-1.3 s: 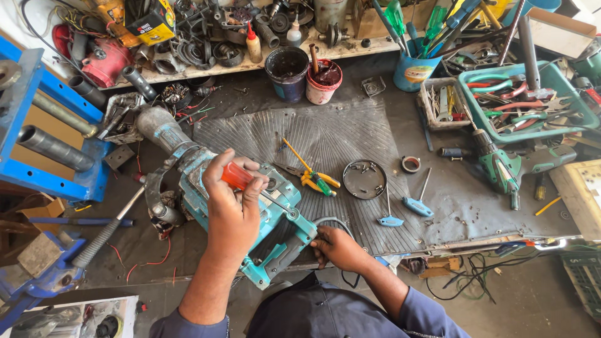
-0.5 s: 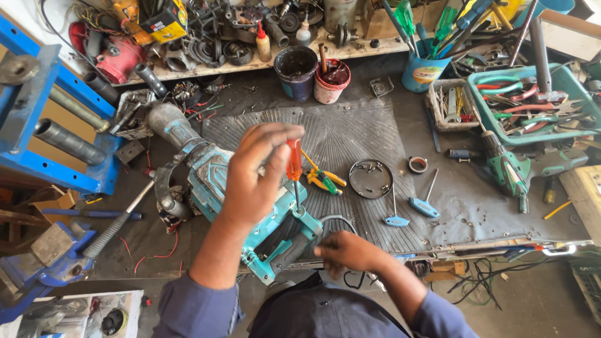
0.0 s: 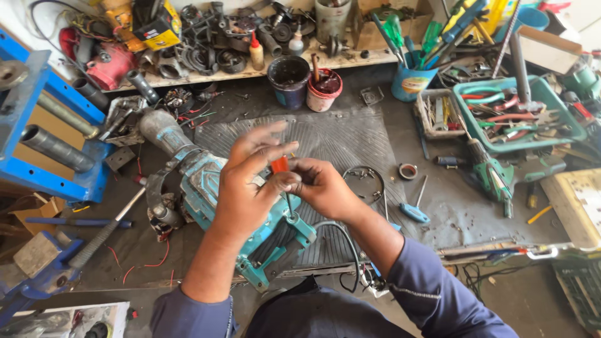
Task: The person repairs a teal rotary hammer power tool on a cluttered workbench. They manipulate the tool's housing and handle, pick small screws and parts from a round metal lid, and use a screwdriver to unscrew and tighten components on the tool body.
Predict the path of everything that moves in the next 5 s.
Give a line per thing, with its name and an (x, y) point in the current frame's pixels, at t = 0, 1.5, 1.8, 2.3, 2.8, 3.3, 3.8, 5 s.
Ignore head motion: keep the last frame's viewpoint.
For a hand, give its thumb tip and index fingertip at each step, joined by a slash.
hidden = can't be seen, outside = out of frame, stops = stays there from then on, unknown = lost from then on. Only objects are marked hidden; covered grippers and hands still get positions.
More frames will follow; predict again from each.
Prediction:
red-orange handled screwdriver: (283, 177) (315, 182) (309, 181) (314, 178) (308, 181) (309, 190) (301, 188) (288, 197)
left hand: (297, 178)/(292, 144) (311, 179)/(329, 155) (314, 173)/(329, 146) (317, 181)/(324, 146) (302, 168)/(321, 149) (298, 174)/(308, 177) (296, 158)/(307, 156) (299, 175)/(311, 190)
right hand: (282, 185)/(276, 173) (310, 200)/(314, 182) (309, 197)/(313, 180) (313, 197)/(330, 177) (305, 195)/(313, 180) (295, 199)/(299, 186) (298, 210)/(311, 185) (296, 217)/(294, 215)

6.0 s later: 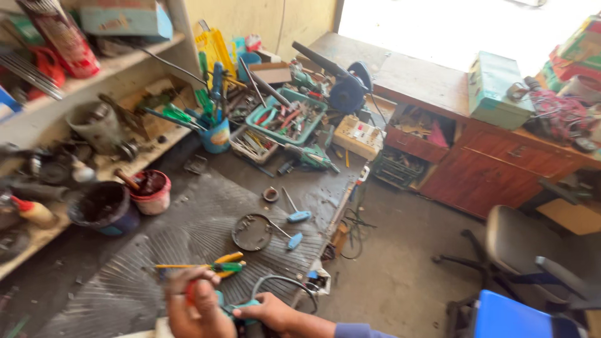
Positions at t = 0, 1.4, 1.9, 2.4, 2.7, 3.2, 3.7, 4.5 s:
red-orange handled screwdriver: (195, 295) (221, 299) (227, 296) (214, 292) (219, 281) (166, 301) outside outside
left hand: (209, 288)/(209, 276) (211, 290)/(225, 285) (232, 287)/(235, 276) (211, 294)/(211, 302) (225, 276)/(229, 261) (198, 295)/(107, 307) outside outside
right hand: (229, 310)/(228, 311) (238, 305)/(235, 304) (245, 304)/(241, 306) (241, 307)/(233, 307) (243, 305)/(234, 308) outside outside outside

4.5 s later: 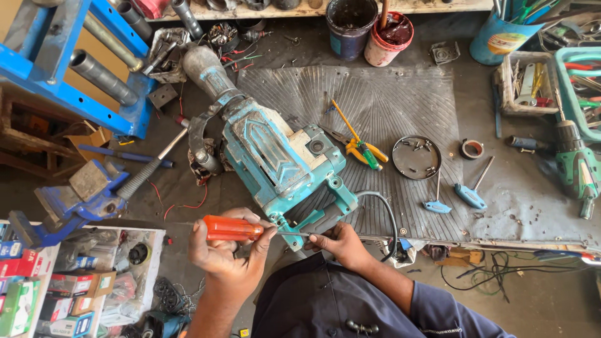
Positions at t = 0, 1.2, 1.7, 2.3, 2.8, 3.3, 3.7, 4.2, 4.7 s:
red-orange handled screwdriver: (246, 230) (322, 229) (333, 210) (326, 221) (314, 214) (318, 213) (318, 224) (319, 223) (298, 224)
left hand: (268, 230)/(205, 223) (312, 237)/(343, 224) (320, 249)/(338, 222) (324, 242)/(338, 210) (325, 231)/(335, 199) (332, 233)/(335, 207) (327, 235)/(340, 210) (309, 228)/(337, 205) (300, 219)/(300, 236)
right hand: (313, 237)/(310, 240) (331, 240)/(328, 224) (326, 231)/(333, 213) (322, 227)/(323, 213) (318, 230)/(313, 209) (320, 233)/(319, 205) (319, 231)/(311, 216) (317, 234)/(315, 213) (313, 235)/(307, 224)

